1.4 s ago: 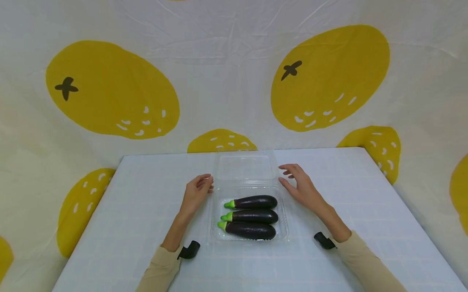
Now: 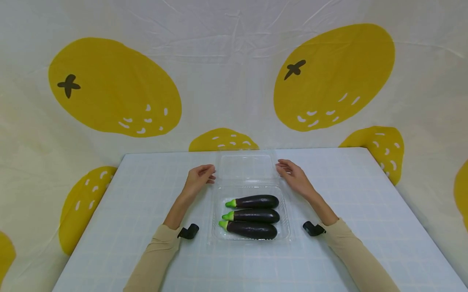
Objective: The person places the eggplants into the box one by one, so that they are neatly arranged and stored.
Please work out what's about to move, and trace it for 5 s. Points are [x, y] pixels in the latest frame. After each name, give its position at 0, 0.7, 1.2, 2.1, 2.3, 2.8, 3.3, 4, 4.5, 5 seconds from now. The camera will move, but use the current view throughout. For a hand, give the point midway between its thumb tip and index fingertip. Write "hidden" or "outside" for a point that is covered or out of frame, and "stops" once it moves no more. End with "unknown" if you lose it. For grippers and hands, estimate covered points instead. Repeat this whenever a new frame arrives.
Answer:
clear plastic clamshell box: [249, 195] [249, 192] [249, 188] [250, 186] [250, 187] [250, 191] [251, 196] [251, 205] stops
left hand: [213, 168] [213, 169] [213, 167] [212, 167] [212, 168] [211, 172] [208, 174] [206, 184] [206, 196] [207, 203]
right hand: [278, 165] [280, 164] [282, 160] [283, 161] [285, 164] [287, 169] [290, 178] [294, 186] [296, 196] [294, 204]

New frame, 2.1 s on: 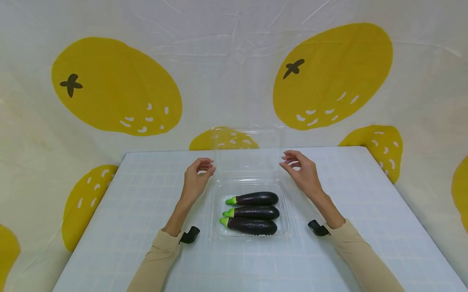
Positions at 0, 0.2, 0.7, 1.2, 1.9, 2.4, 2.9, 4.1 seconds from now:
clear plastic clamshell box: [249, 184] [249, 185] [249, 189] [250, 194] [250, 202] stops
left hand: [212, 165] [212, 166] [211, 170] [208, 172] [206, 182] [207, 193] [207, 201] [211, 202]
right hand: [283, 160] [284, 162] [286, 167] [289, 175] [293, 183] [295, 194] [293, 201] [290, 205]

